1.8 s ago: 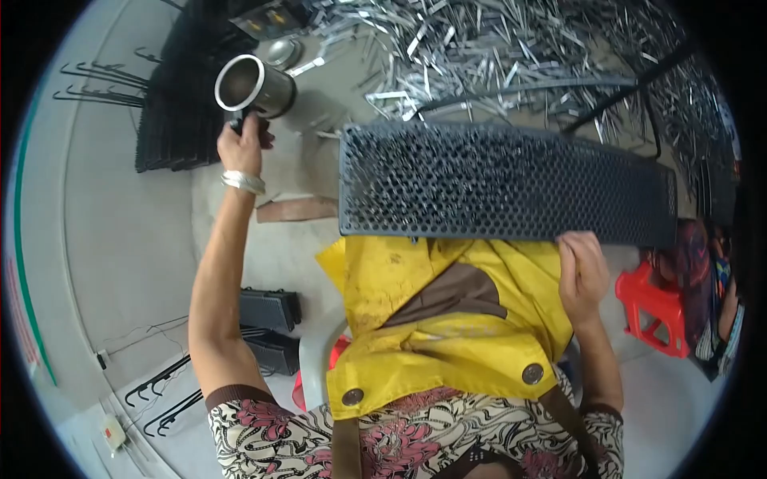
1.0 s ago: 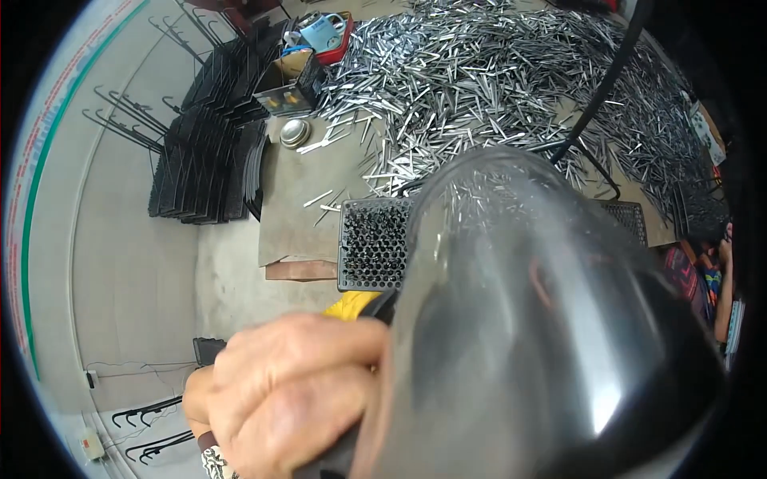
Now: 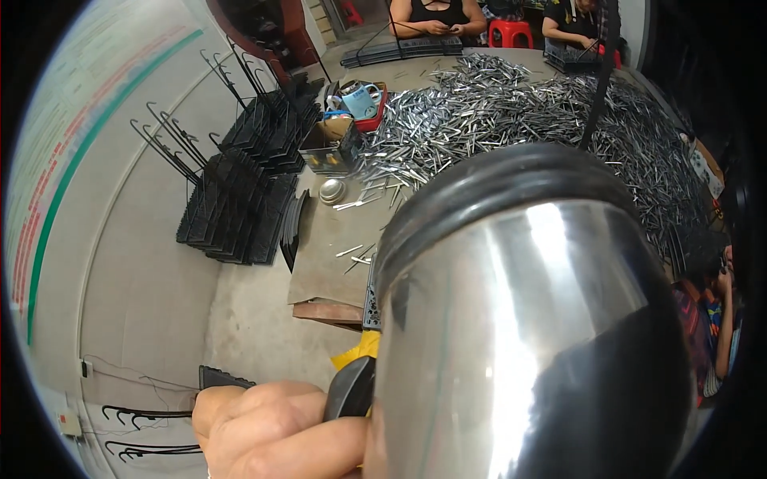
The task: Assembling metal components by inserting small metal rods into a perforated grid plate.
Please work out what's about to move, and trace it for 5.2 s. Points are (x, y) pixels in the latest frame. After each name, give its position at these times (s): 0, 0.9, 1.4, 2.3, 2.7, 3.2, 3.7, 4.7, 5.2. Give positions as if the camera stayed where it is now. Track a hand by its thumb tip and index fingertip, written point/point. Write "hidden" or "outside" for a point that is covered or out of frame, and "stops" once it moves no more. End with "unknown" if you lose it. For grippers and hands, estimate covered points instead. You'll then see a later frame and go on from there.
stainless steel mug: (527, 323) (315, 203) (317, 220) (333, 209) stops
bundle of small metal rods: hidden hidden hidden hidden hidden (508, 175) (510, 194) (480, 157) (513, 151)
left hand: (366, 446)/(324, 421) (298, 216)/(301, 229) (308, 231)/(309, 243) (482, 210)/(485, 180) (523, 261)/(555, 239) (520, 201)/(502, 159) (505, 209)/(508, 193) (480, 131)/(478, 138) (514, 126)/(514, 131)
right hand: (516, 352)/(518, 352) (515, 355)/(516, 355) (517, 368)/(522, 368) (527, 357)/(526, 343) (526, 362)/(525, 346) (523, 365)/(522, 348) (527, 362)/(528, 342) (610, 251)/(607, 252) (533, 160)/(531, 171)

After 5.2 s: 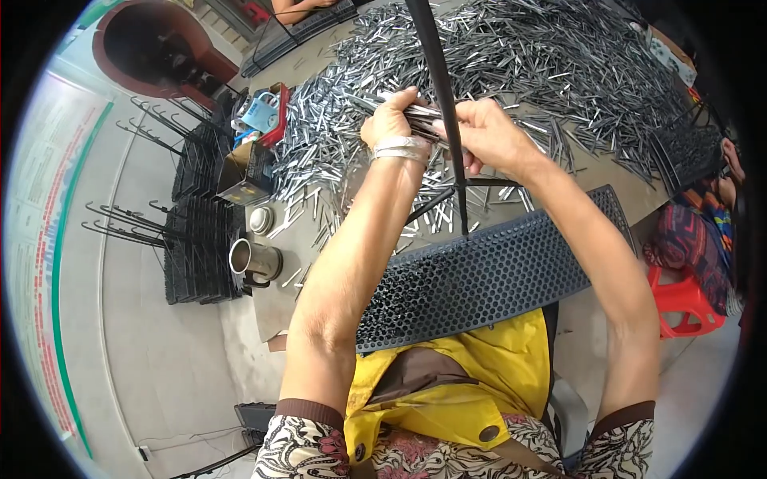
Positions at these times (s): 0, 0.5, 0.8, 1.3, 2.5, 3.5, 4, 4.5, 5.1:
black perforated grid plate with hanger: (479, 279) (479, 279) (479, 279) (479, 279) (472, 257) (480, 263) (478, 269) (430, 263) (434, 253)
bundle of small metal rods: (415, 117) (423, 110) (430, 102) (399, 95) (248, 290) (255, 285) (296, 350) (267, 338) (350, 346)
left hand: (405, 87)/(407, 93) (410, 83)/(406, 87) (445, 83)/(439, 86) (406, 75)/(399, 77) (254, 280)/(242, 284) (263, 275)/(265, 271) (304, 344)/(305, 333) (274, 336)/(272, 329) (367, 357)/(361, 326)
right hand: (434, 126)/(441, 137) (468, 96)/(451, 119) (472, 80)/(454, 98) (531, 101)/(527, 104) (623, 206)/(627, 201) (632, 203)/(638, 202) (616, 214)/(624, 228) (562, 228)/(575, 235) (465, 295)/(465, 284)

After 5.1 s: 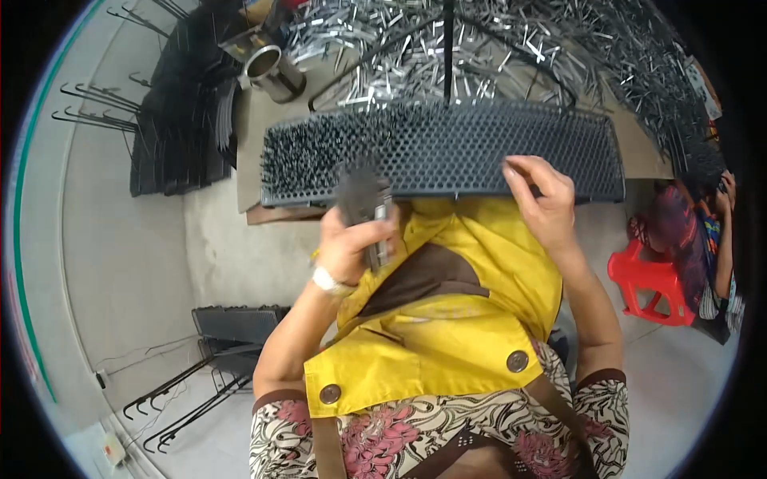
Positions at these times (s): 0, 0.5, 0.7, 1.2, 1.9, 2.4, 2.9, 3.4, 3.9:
bundle of small metal rods: (366, 213) (413, 237) (412, 240) (413, 242) (405, 249) (409, 249) (415, 250) (421, 250) (427, 250)
small metal rod: hidden hidden (432, 232) (447, 234) (420, 122) (413, 116) hidden hidden hidden
left hand: (388, 227)/(381, 192) (438, 246)/(433, 208) (438, 249)/(434, 215) (437, 247)/(432, 214) (428, 256)/(425, 223) (432, 259)/(428, 221) unknown
right hand: (510, 172)/(512, 160) (438, 217)/(435, 212) (437, 222)/(435, 220) (455, 221)/(452, 222) (432, 110)/(431, 105) (419, 110)/(417, 103) (421, 127)/(403, 120) (413, 262)/(411, 250) (437, 182)/(435, 177)

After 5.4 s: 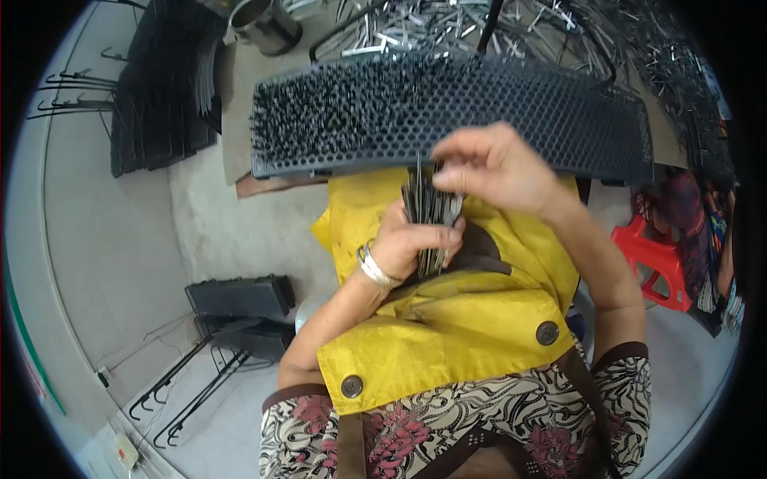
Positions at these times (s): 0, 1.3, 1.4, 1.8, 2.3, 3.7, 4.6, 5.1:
bundle of small metal rods: (430, 219) (420, 224) (422, 223) (421, 229) (421, 226) (467, 218) (492, 219) (473, 223)
left hand: (453, 239)/(452, 209) (443, 240)/(438, 214) (447, 239)/(442, 213) (445, 239)/(442, 214) (445, 237)/(442, 210) (472, 241)/(474, 220) (496, 238)/(497, 226) (484, 245)/(485, 220)
right hand: (438, 180)/(435, 168) (496, 119)/(491, 110) (500, 106)/(496, 97) (488, 80)/(482, 67) (485, 63)/(479, 54) unknown

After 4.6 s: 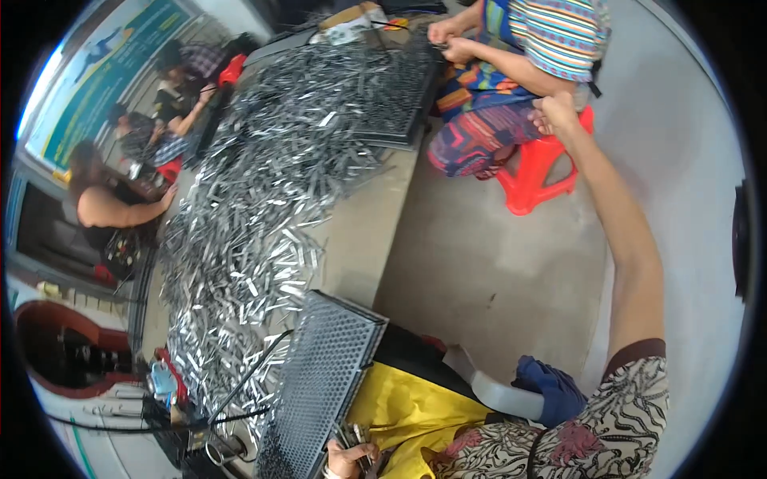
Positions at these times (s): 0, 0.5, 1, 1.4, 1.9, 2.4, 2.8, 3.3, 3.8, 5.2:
bundle of small metal rods: (355, 447) (351, 457) (355, 470) (366, 470) (365, 462) (356, 463) (340, 462) (343, 470) stops
small metal rod: hidden hidden hidden hidden hidden hidden hidden (345, 457) (306, 430) hidden
left hand: (369, 449)/(364, 442) (367, 458)/(357, 447) (369, 466)/(362, 460) (378, 466)/(371, 460) (380, 464)/(374, 455) (372, 463)/(364, 454) (355, 458)/(342, 448) (351, 464)/(341, 458) (350, 468)/(341, 462) (356, 468)/(349, 462)
right hand: (524, 104)/(521, 107) (232, 241)/(226, 208) (362, 458)/(367, 454) (374, 449)/(378, 448) (363, 222)/(356, 183) (325, 401)/(329, 402) (355, 439)/(354, 437) (341, 454)/(345, 454) (295, 422)/(293, 418) (337, 450)/(339, 449)

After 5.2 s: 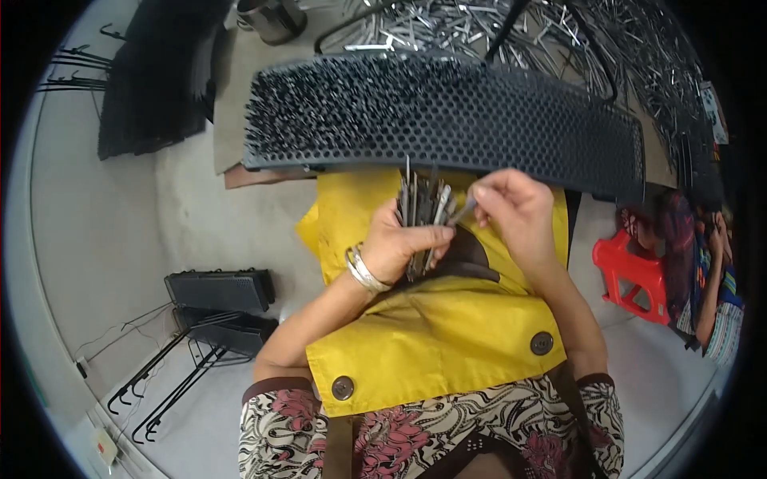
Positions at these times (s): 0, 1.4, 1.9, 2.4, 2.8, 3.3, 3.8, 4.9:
small metal rod: hidden (476, 81) (469, 78) (453, 78) hidden hidden hidden hidden
left hand: (451, 233)/(445, 214) (451, 236)/(447, 204) (449, 238)/(445, 205) (451, 236)/(448, 206) (455, 239)/(453, 207) (456, 245)/(457, 224) (447, 237)/(448, 197) (448, 240)/(449, 200)
right hand: (476, 193)/(473, 193) (502, 74)/(501, 67) (487, 69)/(481, 63) (461, 77)/(468, 74) (464, 89)/(470, 79) (461, 194)/(459, 193) (532, 88)/(531, 84) (479, 86)/(480, 73)

